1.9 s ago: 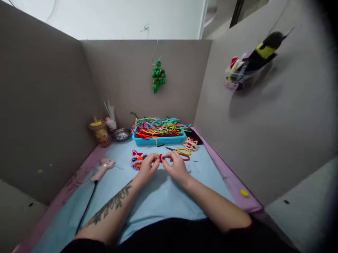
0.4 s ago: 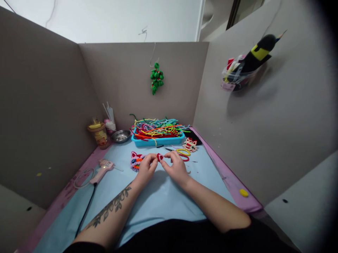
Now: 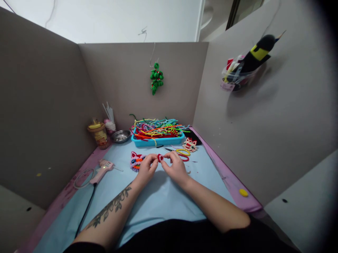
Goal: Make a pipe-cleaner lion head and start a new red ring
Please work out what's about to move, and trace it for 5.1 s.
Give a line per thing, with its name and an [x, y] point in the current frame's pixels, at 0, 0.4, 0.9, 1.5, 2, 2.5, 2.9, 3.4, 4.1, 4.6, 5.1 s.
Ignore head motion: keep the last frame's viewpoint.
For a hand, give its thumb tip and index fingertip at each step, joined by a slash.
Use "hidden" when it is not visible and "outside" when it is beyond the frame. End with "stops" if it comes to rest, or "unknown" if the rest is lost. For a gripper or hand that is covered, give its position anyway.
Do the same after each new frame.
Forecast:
red and pink pipe-cleaner ear: [160, 158] [160, 158] [161, 159] [161, 159] [162, 162] [162, 165] [162, 165] [161, 161] [146, 149] [148, 150] [150, 152]
left hand: [157, 160]/[158, 162] [158, 160]/[158, 162] [158, 161]/[159, 163] [158, 160]/[159, 162] [159, 162]/[158, 165] [161, 165]/[160, 167] [162, 165]/[160, 167] [158, 161]/[157, 164] [144, 150]/[142, 152] [146, 151]/[144, 154] [148, 152]/[147, 155]
right hand: [164, 161]/[164, 158] [164, 161]/[164, 159] [164, 161]/[165, 159] [164, 161]/[165, 160] [167, 160]/[167, 162] [166, 162]/[165, 165] [166, 162]/[166, 165] [175, 152]/[174, 153] [174, 166]/[171, 168] [180, 164]/[178, 166] [177, 153]/[178, 157]

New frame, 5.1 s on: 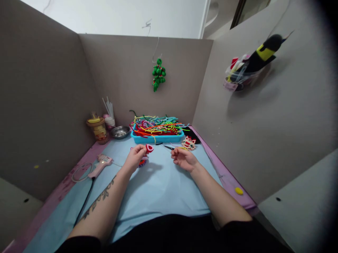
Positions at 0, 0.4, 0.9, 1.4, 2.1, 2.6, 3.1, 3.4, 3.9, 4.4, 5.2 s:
red and pink pipe-cleaner ear: [149, 148] [155, 154] [156, 156] [156, 156] [159, 159] [161, 162] stops
left hand: [147, 149]/[146, 151] [152, 154]/[150, 157] [154, 156]/[152, 159] [153, 156]/[151, 159] [155, 158]/[155, 162] [157, 161]/[157, 163] [157, 161]/[157, 164] [158, 159]/[157, 162] [159, 161]/[158, 164] stops
right hand: [176, 150]/[177, 154] [174, 155]/[178, 154] [177, 150]/[176, 150] [192, 142]/[190, 148] [181, 152]/[182, 154] [179, 152]/[178, 156] [177, 154]/[180, 159] [166, 163]/[164, 159] [162, 165]/[163, 165] stops

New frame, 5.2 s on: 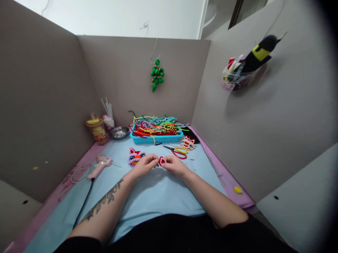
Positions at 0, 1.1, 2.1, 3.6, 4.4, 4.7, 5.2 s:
red and pink pipe-cleaner ear: [162, 161] [161, 162] [160, 156] [160, 157] [158, 154] [160, 156] [162, 162]
right hand: [160, 165]/[162, 166] [159, 166]/[163, 167] [164, 158]/[164, 157] [162, 159]/[164, 160] [176, 147]/[176, 149] [171, 152]/[172, 152] [168, 157]/[169, 153]

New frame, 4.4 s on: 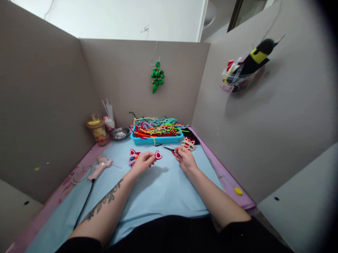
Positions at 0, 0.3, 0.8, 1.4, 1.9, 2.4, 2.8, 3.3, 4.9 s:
red and pink pipe-cleaner ear: [158, 155] [160, 157] [162, 163] [164, 167] [164, 166] [164, 163] stops
pink hot glue gun: [101, 166] [101, 166] [101, 166] [101, 166] [101, 166] [101, 166] [101, 166] [101, 166] [98, 149]
left hand: [156, 157]/[155, 160] [157, 158]/[156, 162] [160, 162]/[159, 166] [162, 167]/[160, 170] [162, 166]/[160, 169] [161, 164]/[160, 165] [161, 167]/[159, 165] [159, 163]/[156, 163] [100, 158]/[99, 161]
right hand: [177, 148]/[176, 150] [171, 153]/[173, 153] [169, 158]/[169, 154] [165, 164]/[167, 166] [167, 164]/[167, 165] [168, 161]/[169, 163] [166, 162]/[167, 164] [167, 161]/[168, 163] [168, 161]/[168, 163]

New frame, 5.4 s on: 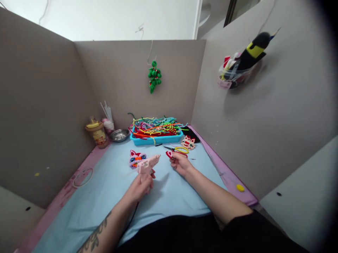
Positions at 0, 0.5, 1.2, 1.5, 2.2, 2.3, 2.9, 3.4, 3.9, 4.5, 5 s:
pink hot glue gun: [147, 167] [154, 173] [154, 172] [153, 172] [152, 172] [152, 172] [151, 170] [150, 170] [150, 171] [149, 169] [151, 176]
left hand: [152, 174]/[153, 173] [159, 182]/[161, 165] [159, 181]/[162, 165] unknown

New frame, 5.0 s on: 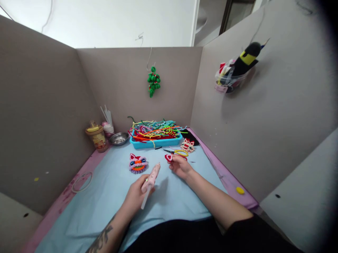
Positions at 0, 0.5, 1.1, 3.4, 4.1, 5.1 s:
red and pink pipe-cleaner ear: [168, 158] [168, 160] [167, 158] [161, 160] [166, 156] [167, 157]
pink hot glue gun: [152, 179] [105, 171] [103, 174] stops
purple and orange pipe-cleaner lion head: [138, 164] [138, 164] [138, 164] hidden hidden [156, 164]
left hand: [153, 187]/[153, 178] [106, 175]/[100, 175] [174, 167]/[173, 165] unknown
right hand: [172, 159]/[171, 158] [171, 160]/[171, 159] [171, 159]/[169, 158] [165, 162]/[166, 161] [170, 157]/[170, 156] [171, 157]/[172, 160]

